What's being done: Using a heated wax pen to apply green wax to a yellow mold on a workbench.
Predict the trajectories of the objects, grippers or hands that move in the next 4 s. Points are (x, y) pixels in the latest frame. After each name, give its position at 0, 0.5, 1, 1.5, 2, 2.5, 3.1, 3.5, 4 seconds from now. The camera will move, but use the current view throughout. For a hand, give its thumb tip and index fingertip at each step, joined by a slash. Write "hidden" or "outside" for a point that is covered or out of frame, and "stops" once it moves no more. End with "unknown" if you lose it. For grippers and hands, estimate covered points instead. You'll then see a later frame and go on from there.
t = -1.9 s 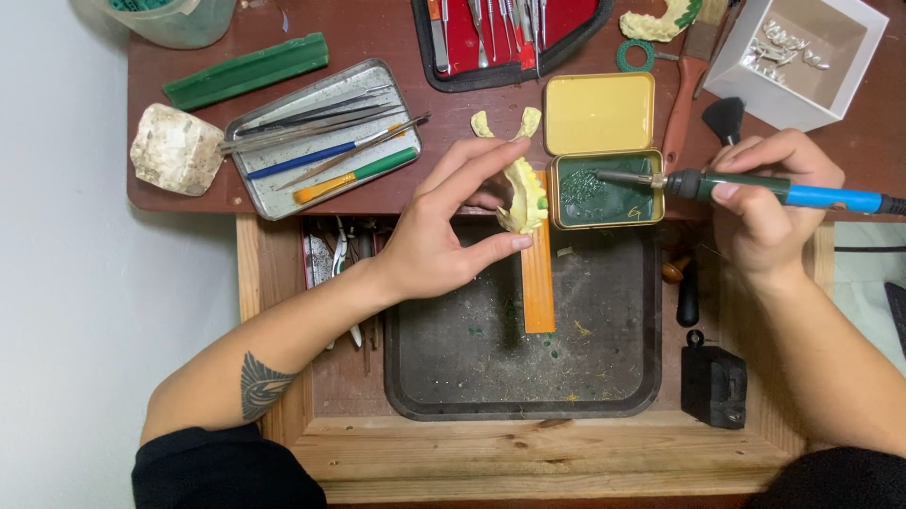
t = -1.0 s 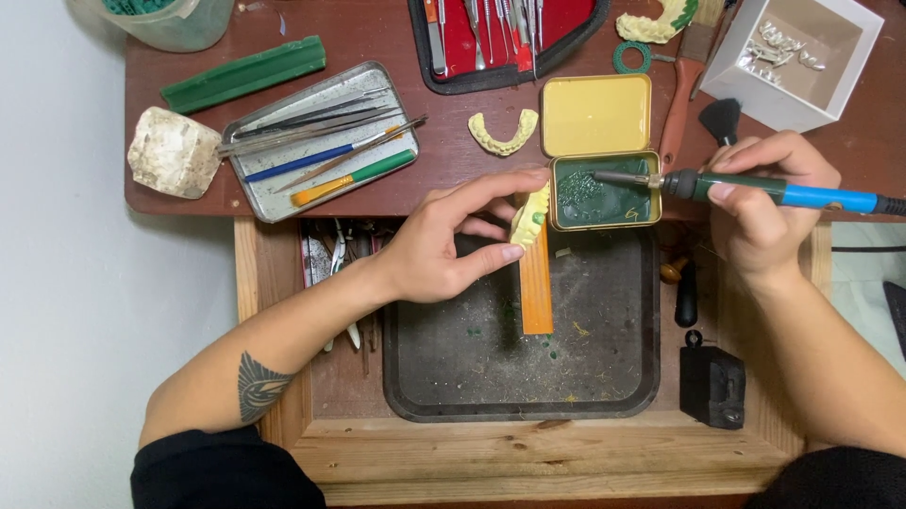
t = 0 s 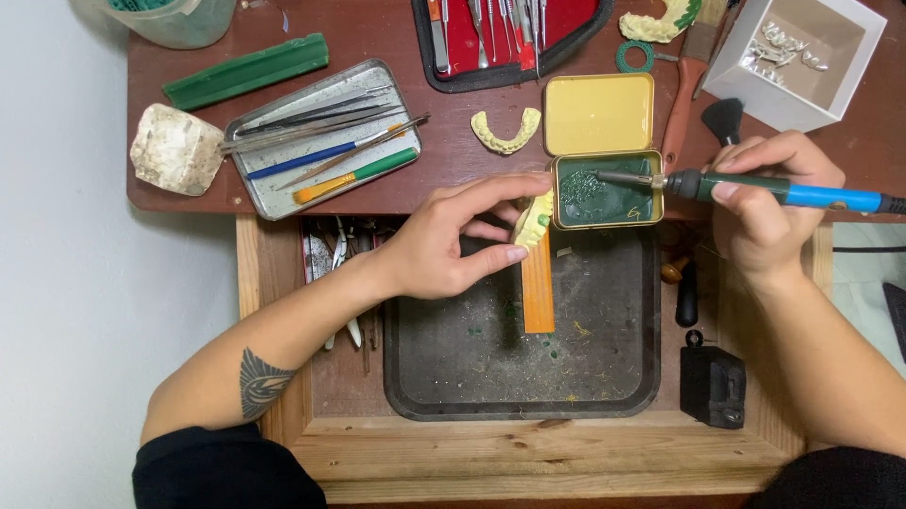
blue and green heated wax pen: (752, 188) (751, 189) (739, 206) (718, 216) (715, 216) (715, 217) (715, 215) (715, 215) (758, 195)
left hand: (520, 253)/(543, 187) (521, 255)/(545, 187) (517, 256)/(549, 192) (520, 258)/(549, 193) (518, 258)/(550, 193) (520, 258)/(550, 193) (520, 259)/(552, 194) (519, 259)/(551, 194) (527, 261)/(551, 209)
right hand: (722, 186)/(735, 172) (722, 186)/(736, 172) (722, 225)/(719, 187) (695, 239)/(699, 199) (693, 240)/(697, 200) (695, 239)/(696, 199) (692, 239)/(696, 197) (696, 240)/(696, 198) (744, 211)/(743, 178)

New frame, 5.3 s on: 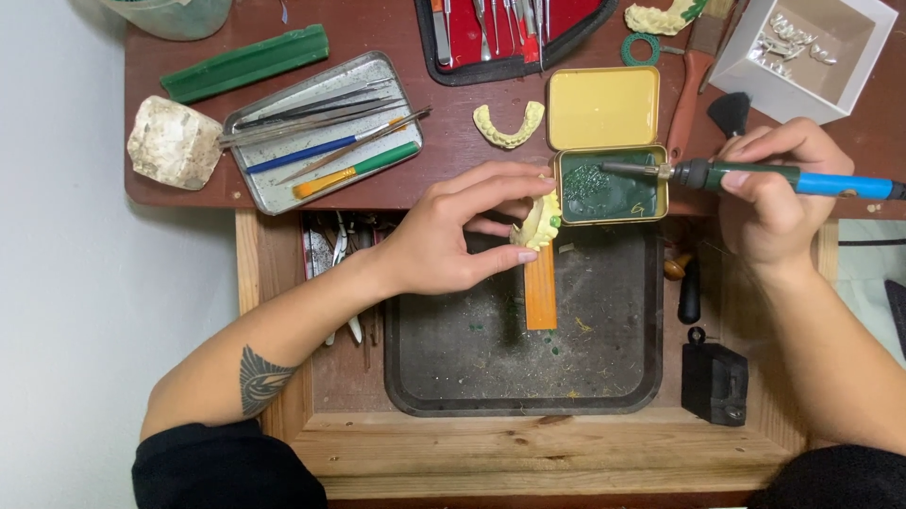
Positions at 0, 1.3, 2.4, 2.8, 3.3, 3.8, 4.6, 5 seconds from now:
blue and green heated wax pen: (756, 178) (758, 175) (726, 204) stops
right hand: (734, 179)/(746, 163) (731, 175)/(744, 163) (707, 223)/(712, 186) stops

